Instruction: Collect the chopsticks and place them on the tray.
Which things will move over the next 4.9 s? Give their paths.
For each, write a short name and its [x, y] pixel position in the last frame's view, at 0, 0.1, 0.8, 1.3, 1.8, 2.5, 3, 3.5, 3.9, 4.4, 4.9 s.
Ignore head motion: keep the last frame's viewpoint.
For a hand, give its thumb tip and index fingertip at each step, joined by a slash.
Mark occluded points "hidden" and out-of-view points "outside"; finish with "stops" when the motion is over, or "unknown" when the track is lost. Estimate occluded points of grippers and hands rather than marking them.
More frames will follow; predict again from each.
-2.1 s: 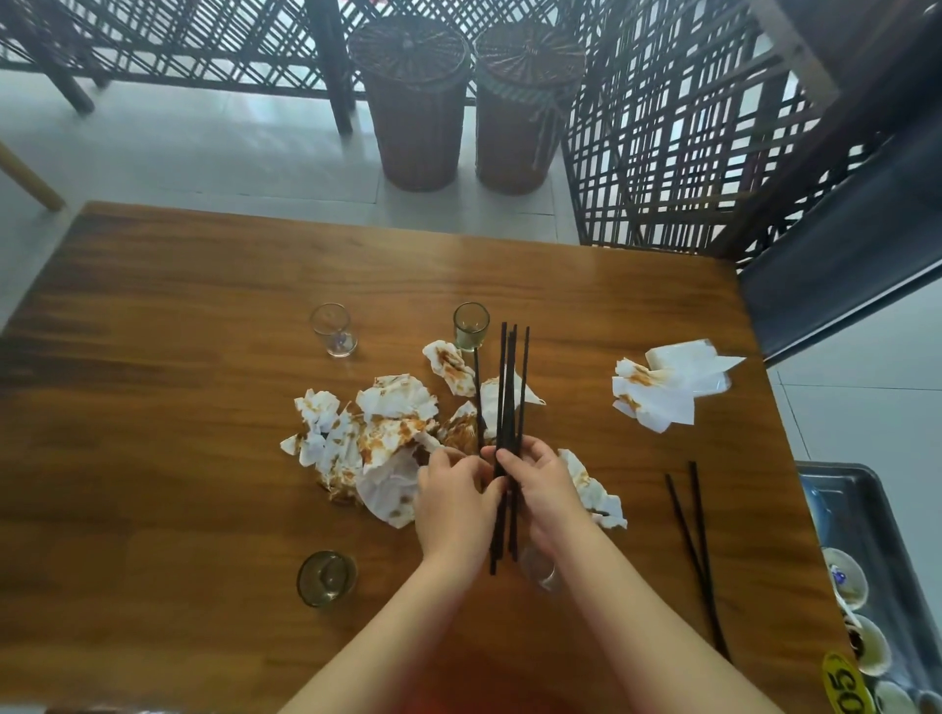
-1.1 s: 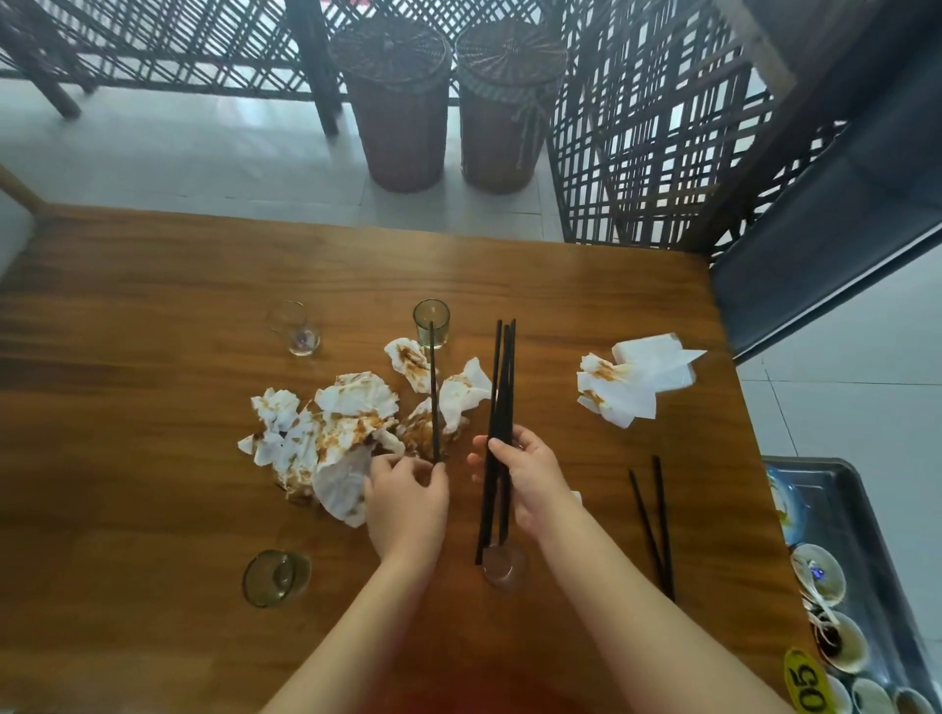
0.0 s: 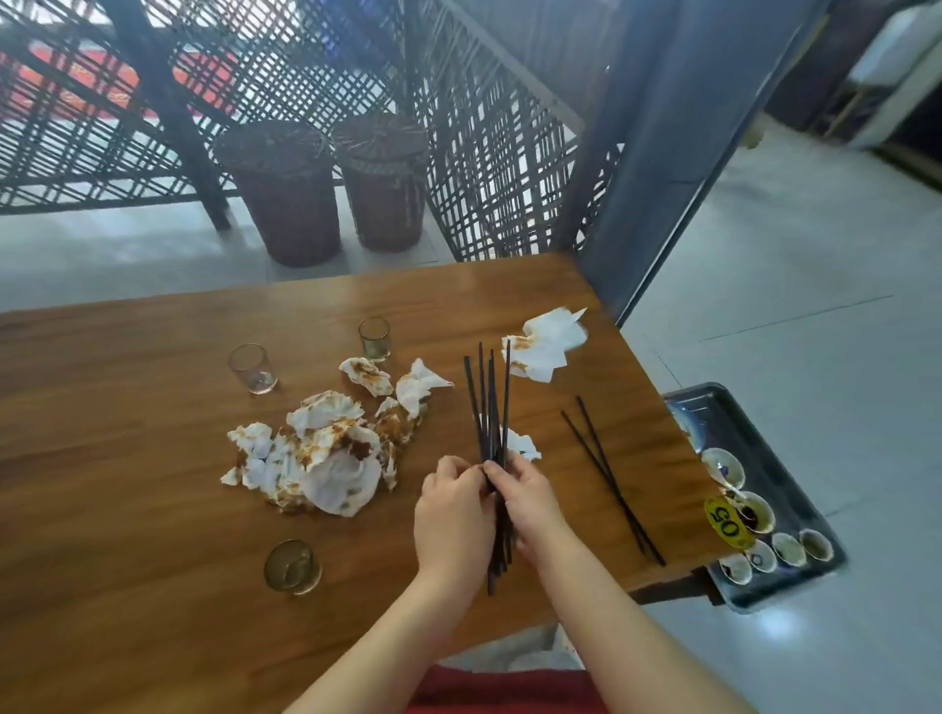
bundle of black chopsticks: [495, 464] [516, 461] [659, 458] [657, 464] [651, 465] [648, 459] [763, 517] [898, 550] [853, 512] [820, 480] [767, 484]
pair of black chopsticks: [609, 478] [609, 478] [609, 478] [608, 483] [626, 454] [652, 455] hidden hidden hidden hidden hidden
left hand: [486, 483]/[486, 484] [517, 479]/[517, 483] [640, 461]/[619, 471] [633, 475]/[613, 480] [652, 445]/[635, 446] [672, 450]/[669, 444] [832, 524]/[825, 511] outside outside/[932, 507] [887, 465]/[880, 453] [816, 461]/[810, 454]
right hand: [484, 464]/[478, 454] [513, 464]/[505, 452] [694, 444]/[689, 438] [700, 449]/[691, 440] [684, 443]/[675, 435] [675, 454]/[665, 437] [835, 520]/[818, 499] outside outside/[918, 498] [889, 459]/[873, 452] [815, 462]/[800, 453]

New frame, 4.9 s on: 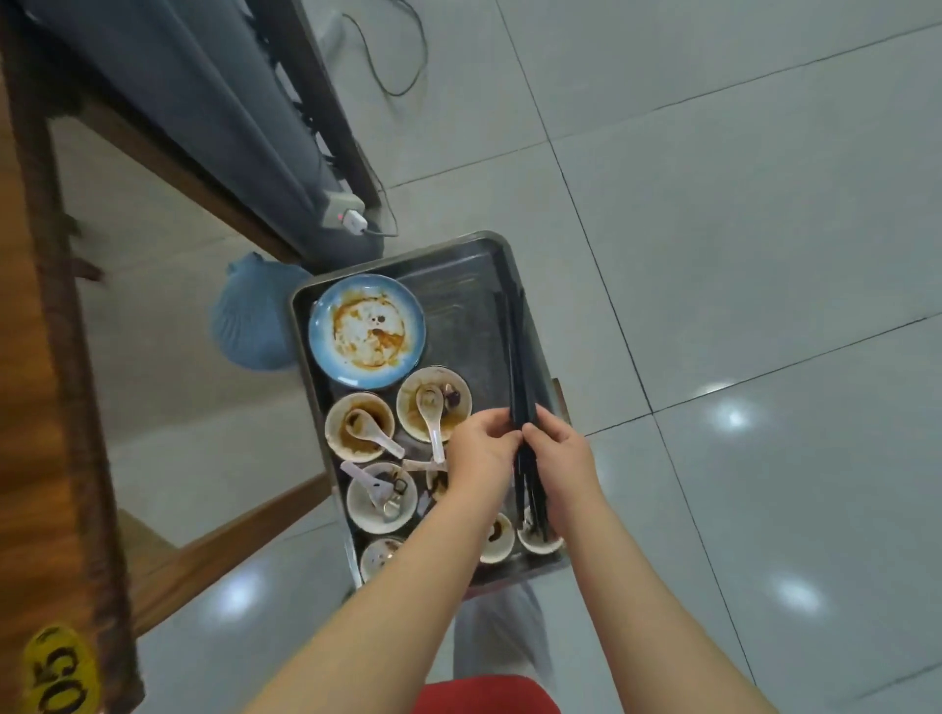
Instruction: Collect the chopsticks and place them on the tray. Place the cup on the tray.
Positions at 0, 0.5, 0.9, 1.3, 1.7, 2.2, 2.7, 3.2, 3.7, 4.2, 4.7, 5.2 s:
bundle of black chopsticks: [523, 415] [517, 388] [510, 386] [512, 407] stops
left hand: [523, 431]/[526, 412] [517, 401]/[521, 388] [509, 418]/[504, 395] [506, 393]/[501, 377] [335, 292]/[353, 253] unknown
right hand: [527, 429]/[515, 405] [526, 408]/[522, 384] [532, 412]/[525, 388] [539, 388]/[526, 372] [480, 238]/[453, 206] unknown

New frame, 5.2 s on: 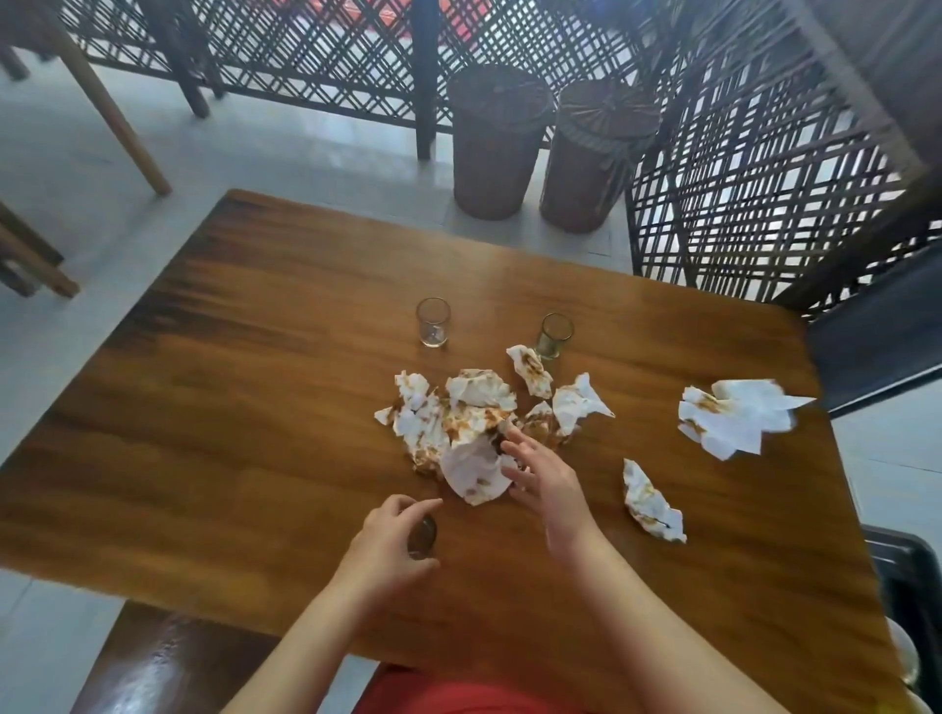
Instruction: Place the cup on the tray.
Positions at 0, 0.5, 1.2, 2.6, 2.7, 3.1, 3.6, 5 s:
small green glass cup: [419, 536] [446, 510] [475, 509] outside outside outside outside [854, 548]
small clear glass cup: [604, 554] [604, 554] [612, 562] outside outside outside outside [878, 555]
left hand: [437, 557]/[442, 494] [471, 526]/[471, 479] [498, 528]/[499, 474] outside outside outside outside [905, 558]/[894, 525]
right hand: [519, 443]/[504, 425] [579, 492]/[583, 459] [600, 570]/[617, 518] outside outside outside outside [911, 568]/[911, 534]

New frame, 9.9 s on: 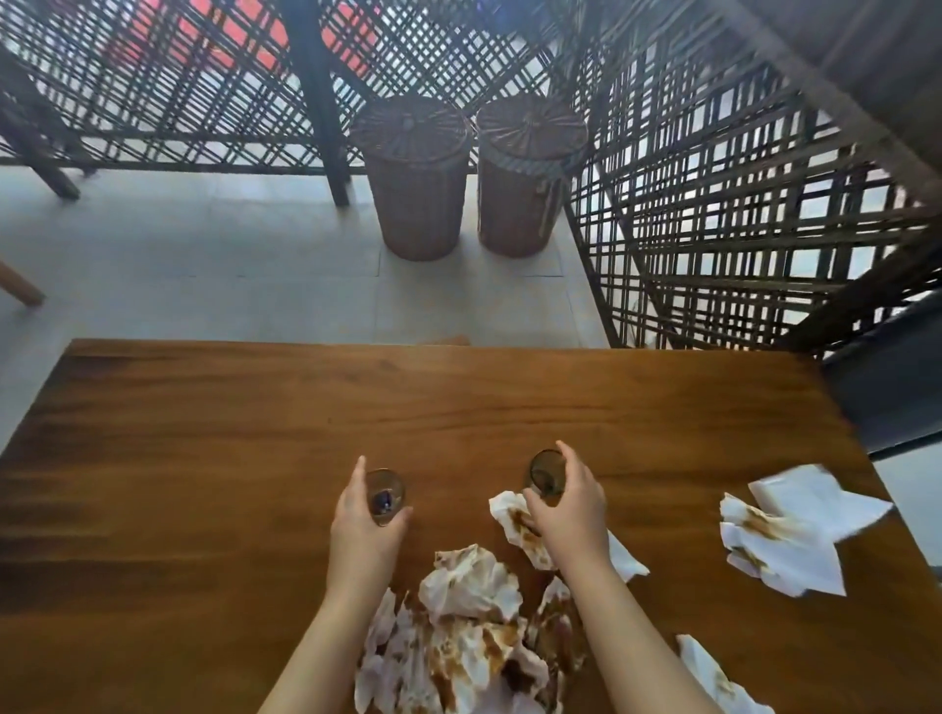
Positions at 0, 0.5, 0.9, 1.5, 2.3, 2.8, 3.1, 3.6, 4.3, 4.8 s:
clear glass cup with blue mark: [383, 495] [372, 499] [388, 506] outside outside outside outside outside outside outside
small green glass cup: [548, 474] [541, 484] [566, 513] outside outside outside outside outside outside outside
left hand: [412, 506]/[363, 454] [402, 514]/[363, 479] [425, 561]/[374, 495] outside unknown
right hand: [527, 484]/[560, 440] [518, 499]/[547, 451] [529, 551]/[576, 482] outside outside outside outside outside outside outside

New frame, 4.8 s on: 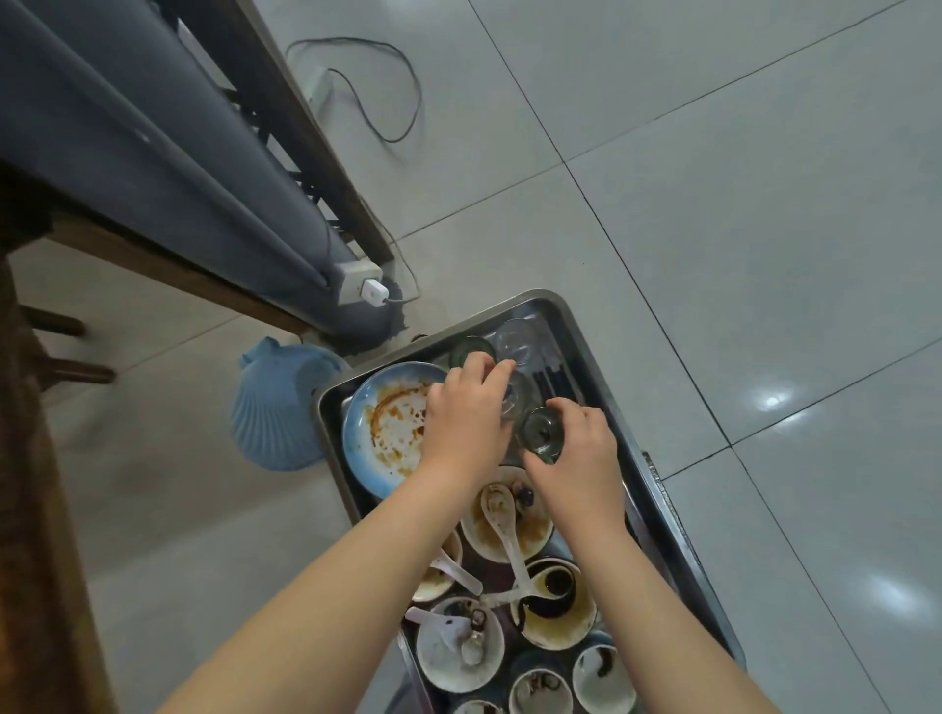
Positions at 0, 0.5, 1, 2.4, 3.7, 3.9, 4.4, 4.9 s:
bundle of black chopsticks: [611, 464] [611, 464] [611, 464] [611, 464] [629, 487] [704, 521] outside hidden
small green glass cup: [471, 355] [471, 355] [471, 355] [471, 355] [437, 472] [446, 504] outside hidden
small clear glass cup: [518, 339] [518, 339] [518, 339] [518, 339] [471, 431] [486, 452] hidden hidden
clear glass cup with blue mark: [515, 393] [517, 394] [500, 404] [500, 404] [494, 486] [524, 524] outside hidden
small green glass cup: [540, 430] [528, 442] [526, 445] [526, 445] [543, 501] [591, 539] outside hidden
metal tray with dirty dishes: [518, 515] [518, 515] [518, 515] [517, 515] [563, 559] [601, 593] outside hidden
left hand: [510, 409]/[508, 354] [495, 424]/[505, 369] [485, 408]/[490, 353] [390, 371]/[387, 364] [371, 480]/[371, 466] [369, 506]/[370, 487] outside unknown
right hand: [525, 445]/[550, 396] [514, 451]/[540, 404] [521, 457]/[558, 416] [673, 692]/[680, 681] [818, 667]/[805, 661] outside outside unknown

